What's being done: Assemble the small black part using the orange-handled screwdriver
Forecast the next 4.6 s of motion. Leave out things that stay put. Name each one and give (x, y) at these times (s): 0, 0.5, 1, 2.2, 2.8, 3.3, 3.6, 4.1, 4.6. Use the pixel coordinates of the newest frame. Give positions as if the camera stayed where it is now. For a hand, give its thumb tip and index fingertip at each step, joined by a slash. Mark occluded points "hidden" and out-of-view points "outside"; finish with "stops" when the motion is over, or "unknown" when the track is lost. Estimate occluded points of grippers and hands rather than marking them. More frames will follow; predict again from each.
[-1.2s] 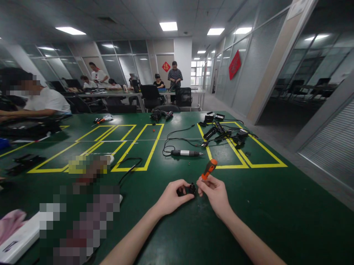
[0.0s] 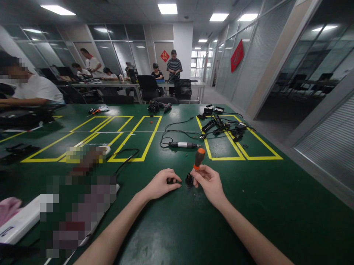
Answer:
left hand: (181, 185)/(182, 184) (190, 197)/(188, 196) (189, 184)/(193, 174) (187, 188)/(192, 176) (188, 193)/(191, 178) (189, 186)/(192, 174) (194, 194)/(192, 170) (191, 192)/(193, 172) (187, 195)/(191, 173)

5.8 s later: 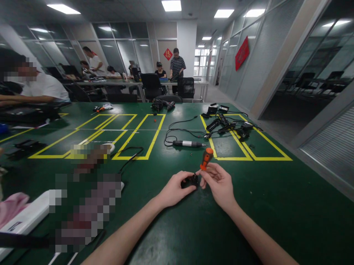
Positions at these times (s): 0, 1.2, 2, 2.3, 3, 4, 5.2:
orange-handled screwdriver: (205, 162) (209, 159) (213, 160) (209, 160) stops

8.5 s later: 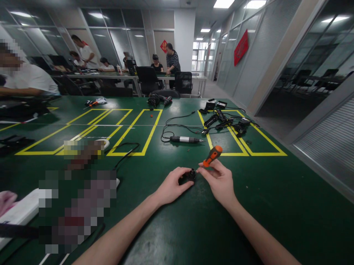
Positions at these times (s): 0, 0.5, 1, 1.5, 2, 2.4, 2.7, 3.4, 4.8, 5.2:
orange-handled screwdriver: (210, 158) (207, 162) (206, 163) (206, 161) (206, 160) (204, 160) (210, 154) (195, 166) (199, 164) (199, 164)
small black plastic part: (189, 175) (189, 176) (189, 176) (189, 175) (189, 176) (189, 176) (189, 176) (188, 175) (189, 178) (190, 182)
round metal piece with black stem: hidden hidden hidden hidden hidden hidden hidden hidden (240, 150) (198, 165)
left hand: (192, 183)/(193, 173) (192, 183)/(193, 173) (192, 183)/(193, 174) (192, 183)/(193, 173) (192, 183)/(193, 173) (192, 183)/(193, 173) (192, 183)/(193, 173) (192, 181)/(192, 174) (188, 183)/(190, 169) (181, 171)/(187, 166)
right hand: (199, 169)/(199, 167) (197, 171)/(199, 169) (197, 172)/(199, 171) (198, 171)/(198, 171) (198, 171)/(198, 170) (198, 172)/(199, 167) (203, 166)/(201, 165) (205, 169)/(200, 166) (240, 148)/(239, 146) (199, 170)/(202, 158)

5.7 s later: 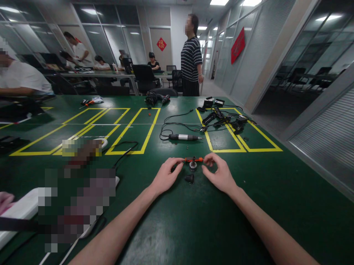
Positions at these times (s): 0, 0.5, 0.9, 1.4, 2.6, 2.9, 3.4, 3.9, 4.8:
small black plastic part: (189, 179) (189, 180) (223, 172) (276, 174) (277, 175) (277, 175) (277, 175) (281, 170) (288, 162)
round metal piece with black stem: (193, 164) (193, 164) (193, 164) (193, 164) (193, 164) (193, 164) (196, 165) (269, 156) (270, 161)
right hand: (203, 167)/(202, 164) (187, 182)/(183, 179) (224, 172)/(220, 166) (273, 174)/(274, 166) (255, 173)/(249, 171) (235, 163)/(232, 161) (195, 168)/(197, 167) (267, 156)/(274, 155) (287, 165)/(291, 159)

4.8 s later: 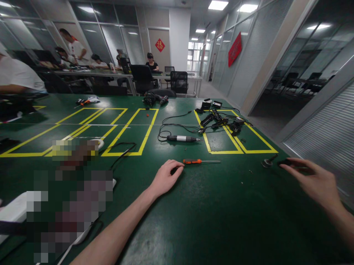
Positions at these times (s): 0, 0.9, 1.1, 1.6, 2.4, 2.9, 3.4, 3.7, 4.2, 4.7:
small black plastic part: (283, 163) (273, 159) (273, 158) (268, 157) stops
right hand: (282, 167)/(286, 160) (267, 163)/(273, 157) (266, 160)/(272, 156) (265, 161)/(266, 156) (263, 160)/(266, 152) (266, 160)/(273, 156) (250, 171)/(250, 172) (248, 171)/(249, 171) (249, 172)/(247, 170) (248, 172)/(244, 169)

